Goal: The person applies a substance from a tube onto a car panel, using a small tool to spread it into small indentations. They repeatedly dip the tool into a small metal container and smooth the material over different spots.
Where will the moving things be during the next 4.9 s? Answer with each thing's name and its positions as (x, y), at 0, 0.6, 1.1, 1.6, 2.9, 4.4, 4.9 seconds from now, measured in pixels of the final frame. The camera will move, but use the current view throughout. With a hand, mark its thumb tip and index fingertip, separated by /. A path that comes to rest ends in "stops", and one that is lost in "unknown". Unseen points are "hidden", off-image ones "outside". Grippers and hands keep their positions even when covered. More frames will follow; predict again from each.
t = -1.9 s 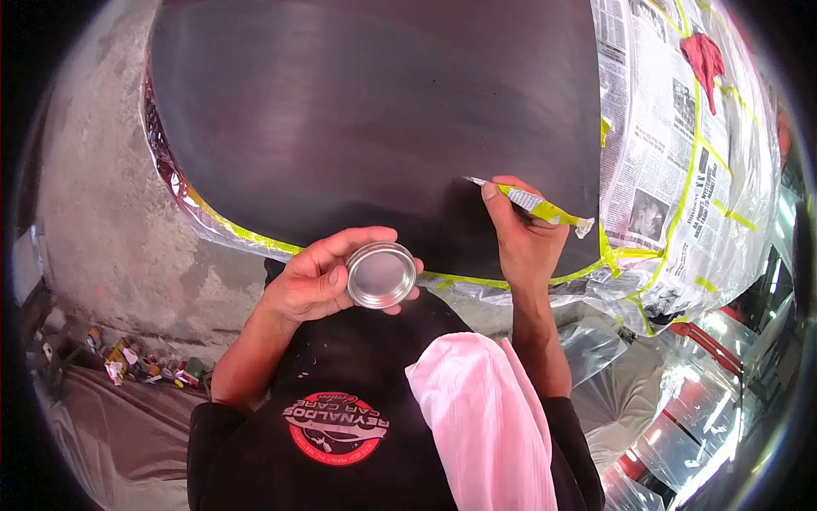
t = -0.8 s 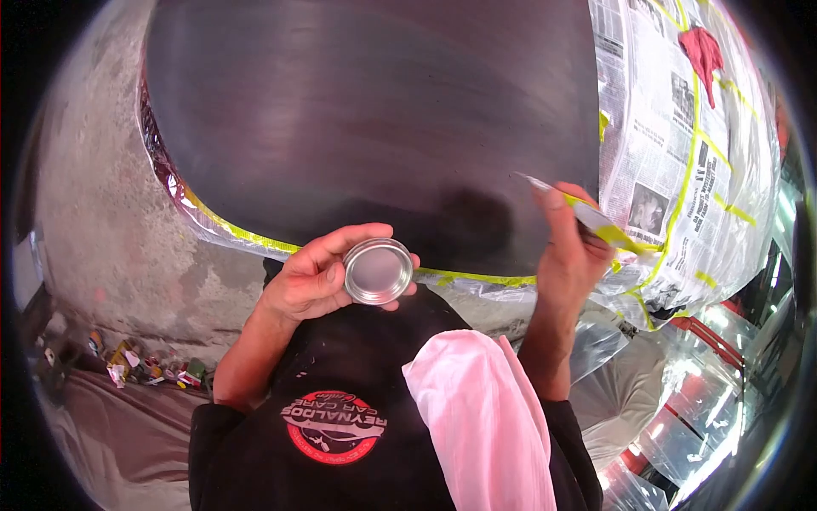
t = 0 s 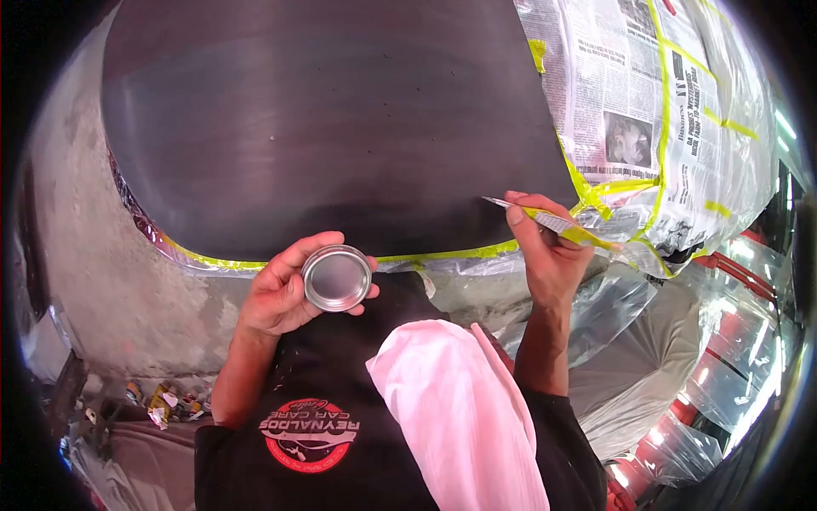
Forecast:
small round metal container: (319, 271) (330, 271) (361, 277) (362, 276) (326, 306) (383, 292) (427, 310)
pointed newspaper and yellow tape applicator: (562, 226) (548, 239) (445, 321) (489, 267) (458, 182) (659, 290) (631, 311)
right hand: (514, 209)/(520, 195) (498, 219)/(502, 207) (391, 303)/(393, 289) (429, 280)/(431, 256) (413, 189)/(414, 180) (649, 271)/(656, 260) (613, 290)/(619, 281)

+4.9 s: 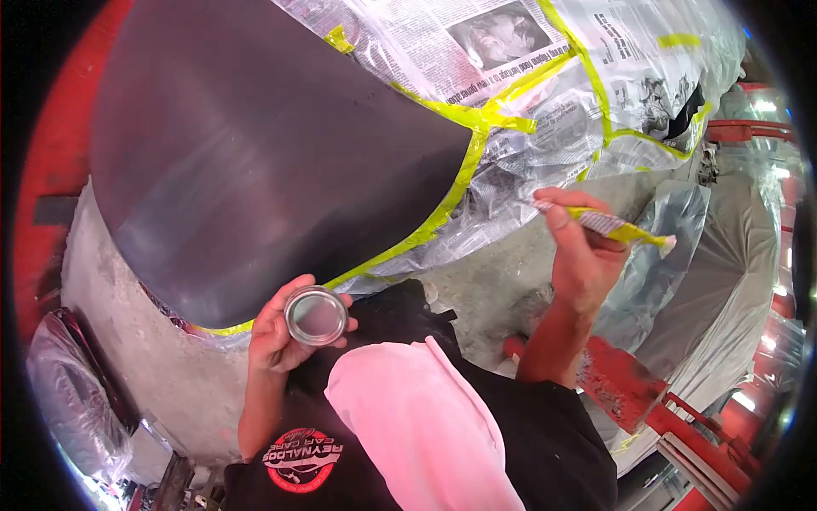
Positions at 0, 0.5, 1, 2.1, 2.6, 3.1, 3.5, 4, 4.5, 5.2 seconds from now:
small round metal container: (315, 316) (324, 325) (304, 319) (296, 303) (297, 285) (285, 271) (263, 300) (236, 333) (228, 380) (168, 366)
pointed newspaper and yellow tape applicator: (599, 222) (512, 274) (429, 239) (578, 198) (578, 166) (571, 130) (570, 115) (390, 327) (280, 421) (187, 401)
left hand: (276, 319)/(308, 269) (283, 331)/(315, 275) (266, 326)/(297, 272) (258, 308)/(293, 257) (260, 289)/(296, 242) (253, 273)/(288, 229) (235, 304)/(267, 262) (213, 329)/(245, 296) (202, 369)/(245, 347) (150, 357)/(176, 334)
right hand: (553, 209)/(555, 191) (495, 283)/(486, 269) (452, 243)/(442, 229) (536, 203)/(537, 189) (535, 171)/(537, 154) (524, 131)/(530, 119) (520, 112)/(522, 101) (352, 308)/(352, 291) (264, 393)/(261, 384) (182, 383)/(178, 375)

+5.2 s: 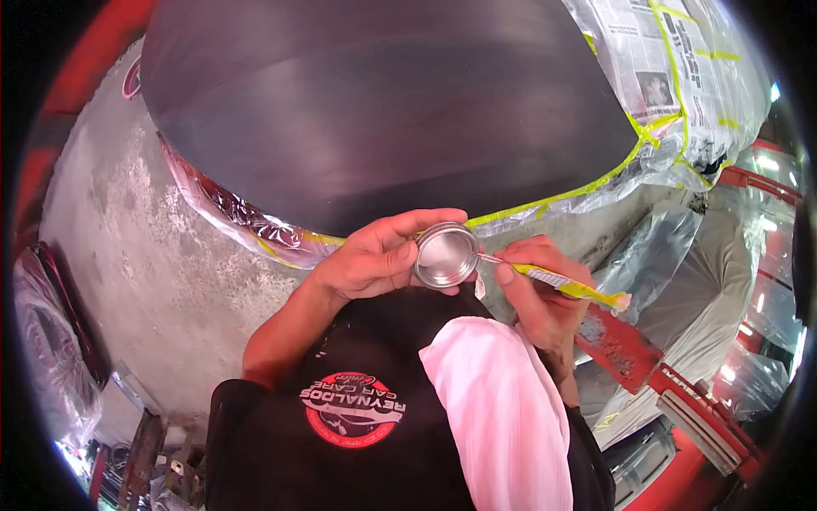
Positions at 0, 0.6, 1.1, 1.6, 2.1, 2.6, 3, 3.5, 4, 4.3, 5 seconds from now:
small round metal container: (446, 254) (443, 227) (495, 229) (515, 194) (502, 183) (486, 183) (470, 199) (453, 201) (439, 206) stops
pointed newspaper and yellow tape applicator: (553, 280) (542, 248) (571, 207) (617, 140) (580, 175) (575, 148) (532, 67) (513, 77) stops
left hand: (415, 239)/(463, 211) (409, 217)/(450, 183) (467, 229)/(489, 192) (486, 193)/(510, 156) (473, 181)/(496, 150) (456, 185)/(477, 146) (439, 202)/(459, 160) (423, 207)/(445, 163) (407, 215)/(428, 170) unknown
right hand: (496, 271)/(504, 256) (492, 242)/(494, 228) (542, 233)/(535, 218) (598, 160)/(590, 146) (538, 185)/(533, 174) (546, 173)/(539, 156) (497, 64)/(496, 61) (479, 77)/(480, 74) (476, 79)/(477, 74) (475, 78)/(477, 75) (478, 84)/(479, 82)

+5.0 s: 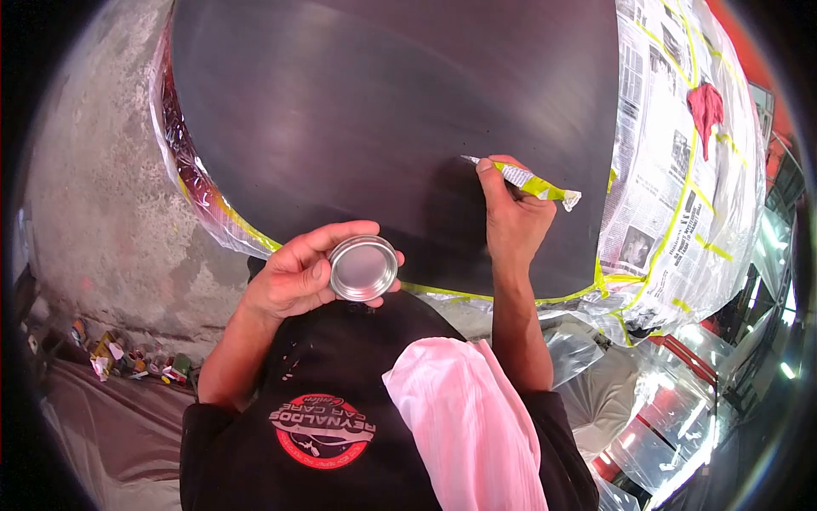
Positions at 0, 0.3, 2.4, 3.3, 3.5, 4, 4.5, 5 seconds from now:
small round metal container: (363, 268) (362, 267) hidden (378, 257) (392, 257) (389, 271) (360, 272) (343, 271)
pointed newspaper and yellow tape applicator: (522, 179) (519, 178) (504, 174) (573, 257) (504, 292) (491, 307) (518, 189) (490, 186)
right hand: (488, 160)/(489, 157) (484, 160)/(488, 156) (468, 157)/(470, 155) (536, 228)/(541, 220) (455, 280)/(463, 268) (438, 300)/(439, 284) (481, 170)/(484, 165) (450, 172)/(452, 169)

